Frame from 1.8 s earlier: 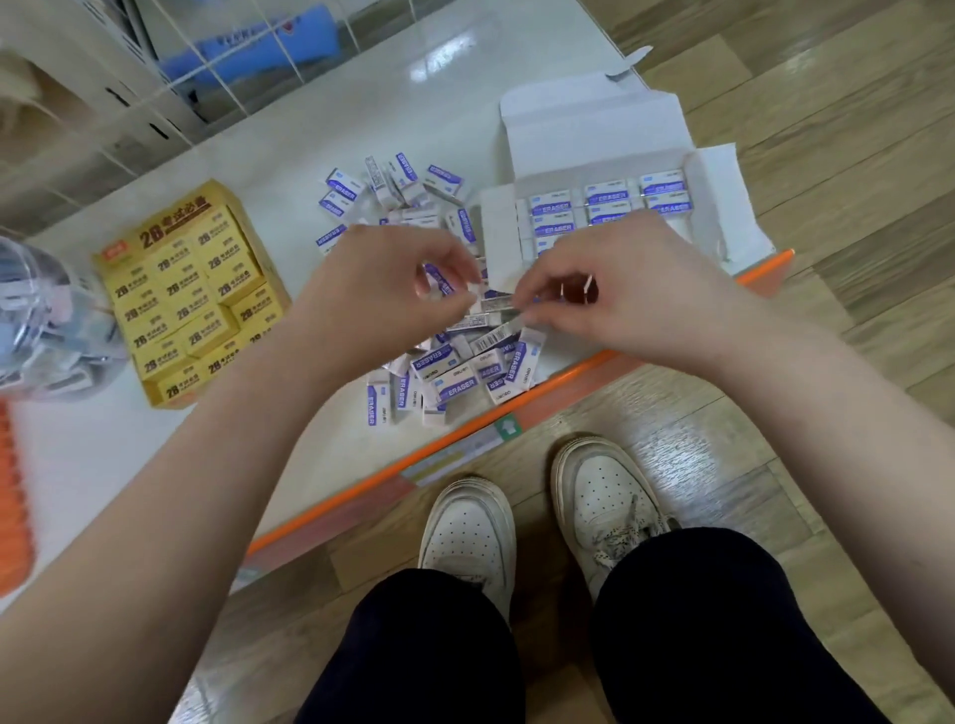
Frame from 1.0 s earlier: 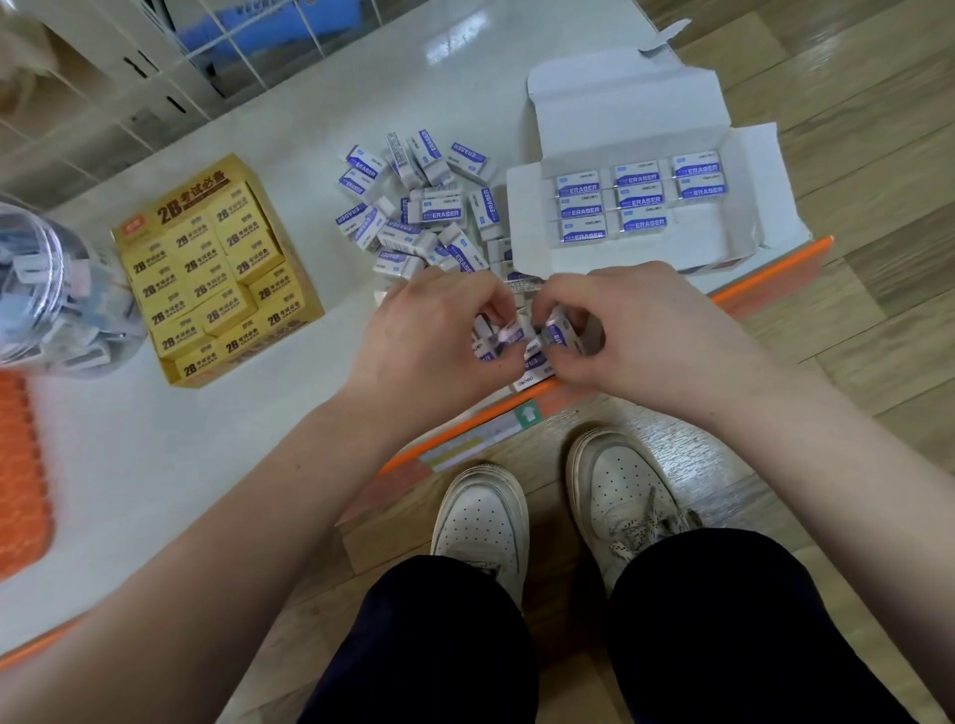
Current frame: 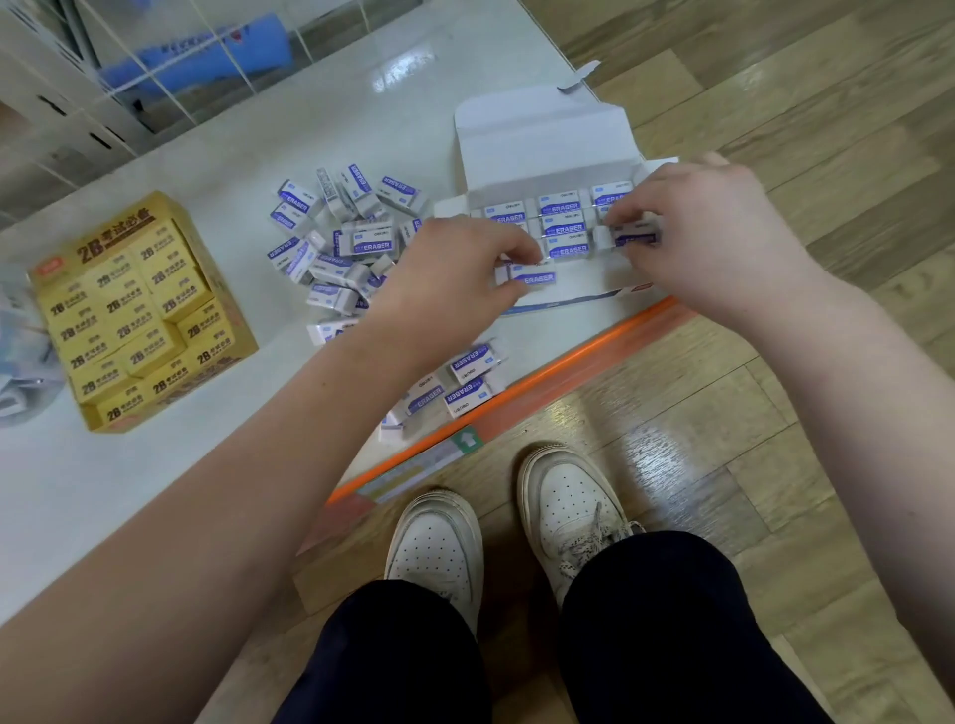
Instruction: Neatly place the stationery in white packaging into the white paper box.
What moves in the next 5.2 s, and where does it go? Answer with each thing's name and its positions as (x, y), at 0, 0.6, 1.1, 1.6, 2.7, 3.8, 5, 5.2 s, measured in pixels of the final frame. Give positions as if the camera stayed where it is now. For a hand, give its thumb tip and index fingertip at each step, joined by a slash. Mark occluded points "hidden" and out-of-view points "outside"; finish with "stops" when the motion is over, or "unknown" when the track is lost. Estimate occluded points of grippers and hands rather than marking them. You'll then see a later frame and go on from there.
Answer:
white eraser with blue stripe: (630, 234) (627, 235) (626, 234) (622, 230) (604, 238) stops
white eraser with blue stripe: hidden hidden hidden hidden (359, 351) (347, 313) (526, 241) (538, 242)
white eraser with blue stripe: hidden hidden hidden hidden (436, 349) (464, 275) (605, 222) (627, 237)
left hand: (523, 274)/(539, 246) (515, 269)/(516, 245) (498, 267)/(507, 244) (522, 254)/(511, 257) (397, 368)/(395, 333) (368, 298)/(345, 295) (524, 240)/(528, 206) (528, 242)/(541, 213)
right hand: (636, 234)/(604, 214) (622, 239)/(617, 225) (620, 234)/(613, 221) (613, 226)/(596, 221) (425, 355)/(404, 322) (477, 275)/(472, 248) (627, 232)/(615, 218) (658, 236)/(633, 219)

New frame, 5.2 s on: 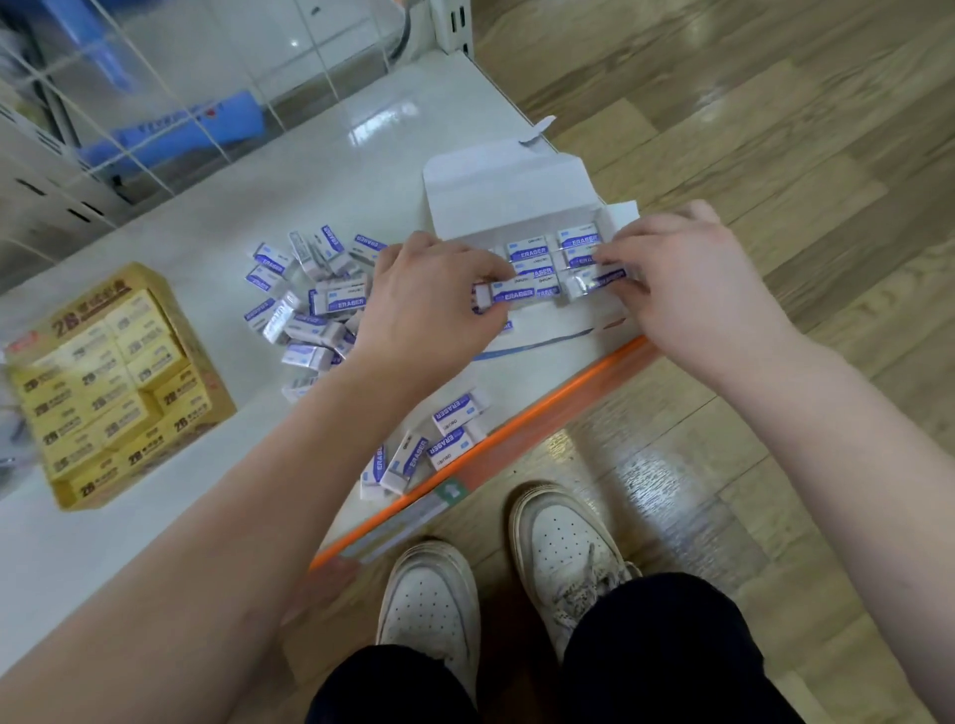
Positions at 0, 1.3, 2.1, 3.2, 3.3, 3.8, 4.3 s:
white eraser with blue stripe: (509, 290) (539, 312) stops
white eraser with blue stripe: hidden hidden (327, 402) (390, 320) (433, 295) (496, 287) (493, 302)
white eraser with blue stripe: hidden hidden (383, 384) (513, 270) (541, 263) (569, 266) (566, 269)
left hand: (500, 290)/(511, 261) (452, 298)/(444, 258) (354, 414)/(339, 380) (399, 328)/(402, 298) (440, 302)/(442, 273) (511, 279)/(495, 251) (478, 280)/(528, 285)
right hand: (625, 277)/(601, 261) (510, 270)/(514, 254) (398, 393)/(391, 380) (537, 255)/(507, 231) (560, 252)/(534, 229) (580, 267)/(573, 250) (633, 224)/(610, 197)

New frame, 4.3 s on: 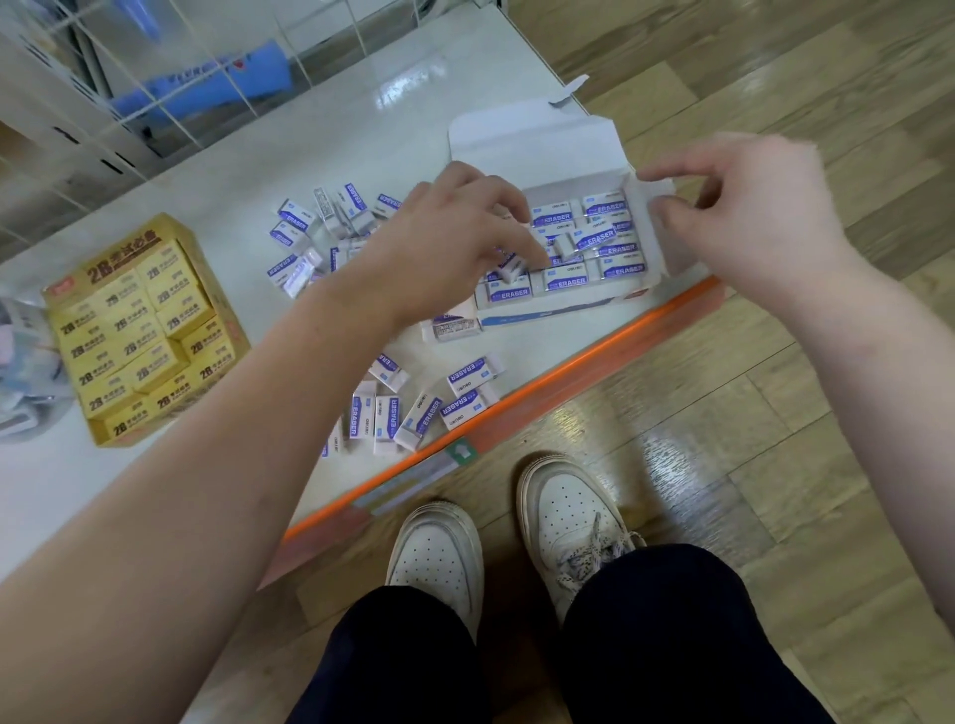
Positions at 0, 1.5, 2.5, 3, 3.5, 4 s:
white eraser with blue stripe: (512, 267) (512, 309) stops
white eraser with blue stripe: (588, 237) (571, 301) stops
left hand: (497, 245)/(548, 252) (521, 296)/(527, 271) (503, 279)/(518, 280) (534, 291)/(513, 282) (492, 251)/(512, 250) (344, 333)/(364, 322)
right hand: (660, 191)/(638, 163) (574, 281)/(558, 277) (569, 281)/(572, 267) (564, 290)/(566, 278) (560, 274)/(539, 282) (411, 369)/(399, 366)

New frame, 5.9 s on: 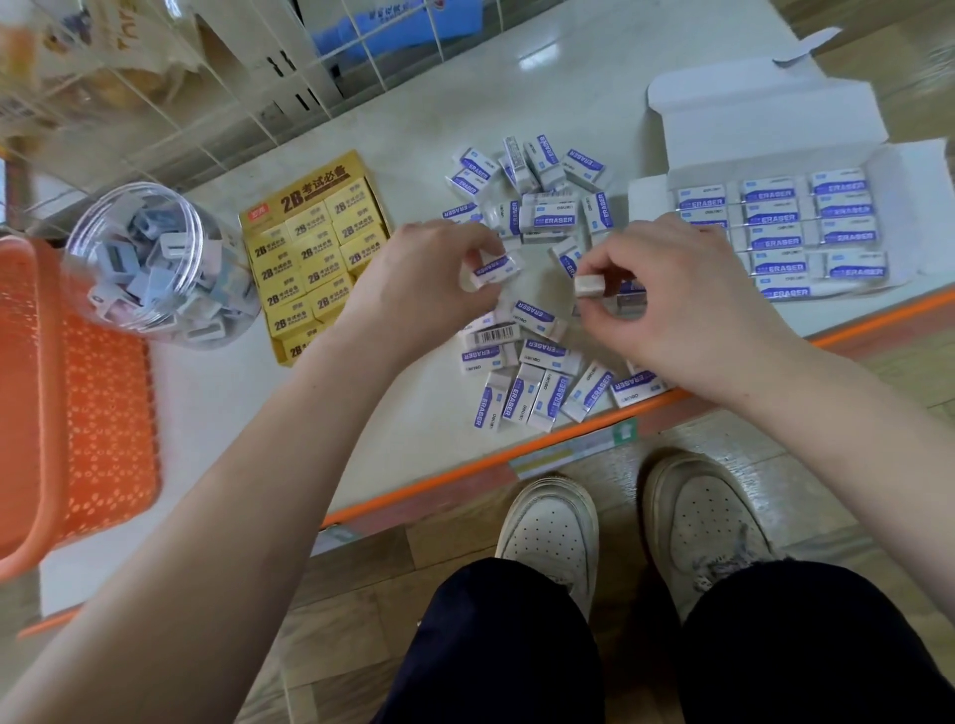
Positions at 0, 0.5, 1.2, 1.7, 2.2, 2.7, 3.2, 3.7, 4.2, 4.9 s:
white eraser with blue stripe: (494, 269) (513, 289) (641, 202) (750, 235) (752, 239) (752, 241) (745, 242) (775, 218) stops
white eraser with blue stripe: (604, 285) (585, 304) (815, 185) (835, 236) (841, 283) (845, 285) (847, 293) (875, 285) (851, 296) (836, 293)
left hand: (503, 276)/(503, 245) (493, 286)/(551, 269) (661, 207)/(656, 170) (755, 232)/(755, 194) (737, 233)/(744, 198) (739, 234)/(743, 200) (749, 235)/(754, 197) (785, 279)/(768, 184) stops
right hand: (574, 292)/(573, 281) (568, 320)/(570, 308) (813, 202)/(775, 165) (847, 233)/(810, 202) (862, 257)/(809, 249) (877, 247)/(848, 235) (832, 278)/(845, 268) (836, 288)/(874, 280) (830, 275)/(852, 267) (843, 263)/(828, 256)

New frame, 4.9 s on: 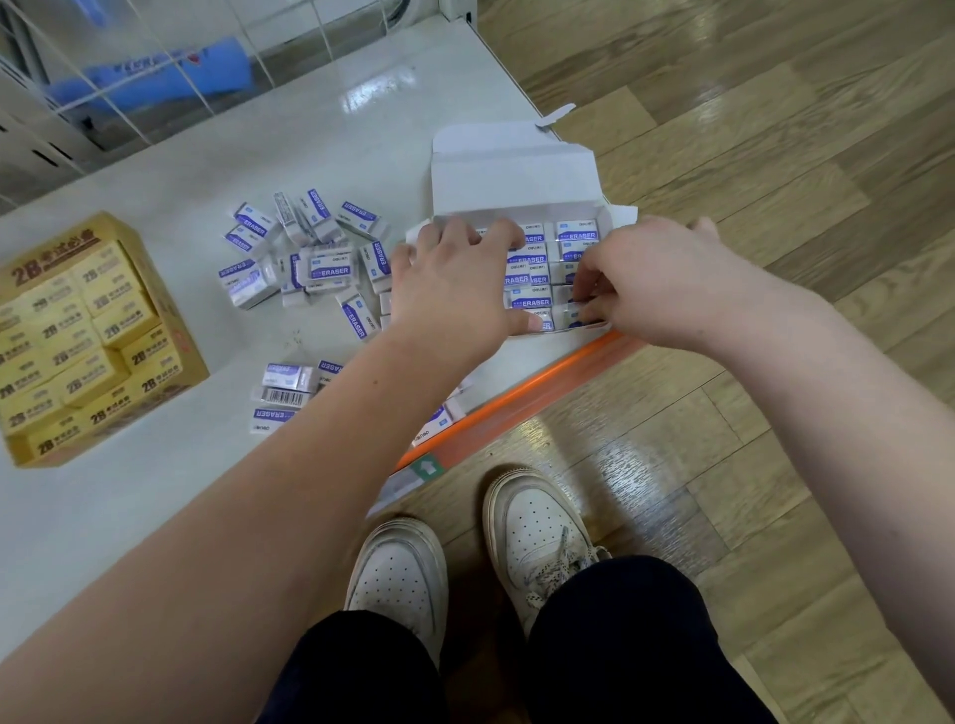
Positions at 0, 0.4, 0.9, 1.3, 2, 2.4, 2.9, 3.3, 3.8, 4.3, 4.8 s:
white eraser with blue stripe: (525, 255) (525, 255) (525, 255) (525, 255) (512, 278) (503, 275) (465, 240) (466, 233) (456, 244) stops
white eraser with blue stripe: (582, 315) (638, 218) (590, 314) (583, 320) stops
left hand: (545, 309)/(516, 226) (546, 308)/(517, 223) (543, 308)/(515, 225) (543, 306)/(512, 228) (524, 284)/(510, 232) (492, 268)/(501, 241) (451, 292)/(424, 214) (449, 289)/(440, 223) (413, 303)/(413, 239) (344, 365)/(343, 327) (362, 332)/(345, 268)
right hand: (582, 289)/(574, 284) (646, 195)/(631, 194) (581, 298)/(565, 292) (597, 262)/(588, 266) (589, 308)/(609, 293) (552, 250)/(540, 242) (470, 233)/(468, 227) (496, 237)/(472, 230) (509, 251)/(455, 223) (374, 365)/(369, 322) (395, 382)/(396, 352)

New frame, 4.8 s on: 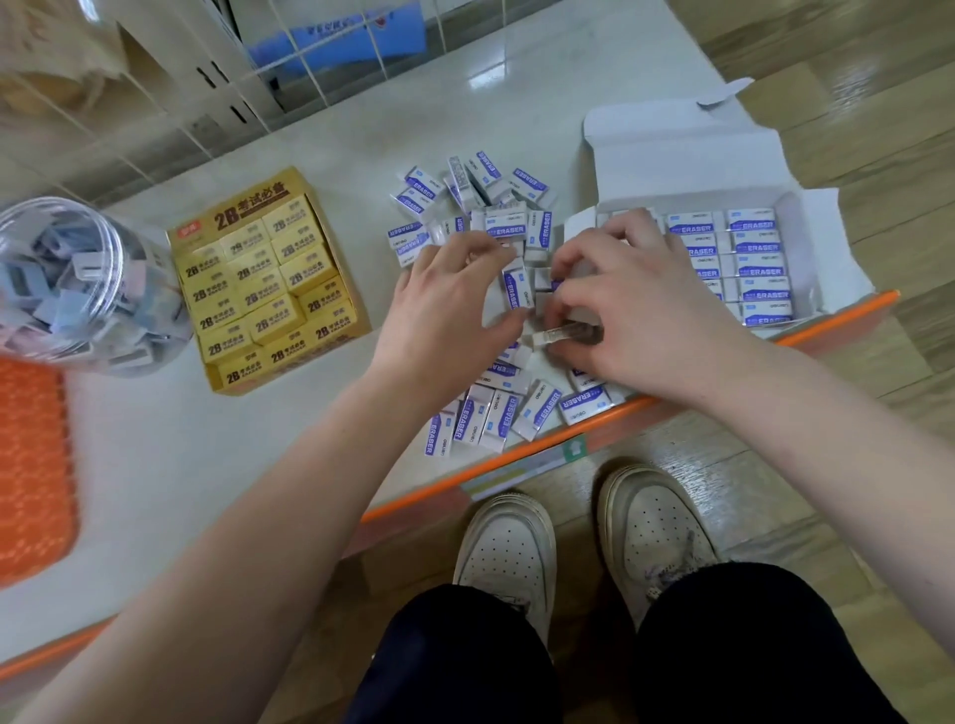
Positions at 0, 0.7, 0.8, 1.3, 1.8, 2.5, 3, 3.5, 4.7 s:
white eraser with blue stripe: (516, 287) (483, 309) (484, 308) (512, 271) (550, 288) (623, 229) (739, 209) (755, 213) (750, 208)
white eraser with blue stripe: (566, 334) (576, 355) (577, 355) (658, 257) (699, 221) stops
left hand: (522, 304)/(510, 238) (508, 308)/(490, 257) (507, 300)/(486, 248) (529, 267)/(532, 230) (571, 288)/(571, 252) (640, 239)/(620, 214) (655, 223)/(657, 195) (660, 246)/(658, 204) (614, 205)/(620, 197)
right hand: (548, 357)/(554, 328) (569, 379)/(568, 349) (564, 379)/(569, 345) (658, 272)/(653, 238) (702, 222)/(695, 193) (640, 251)/(626, 216) (752, 223)/(741, 186) (781, 208)/(774, 194) (779, 202)/(747, 196)

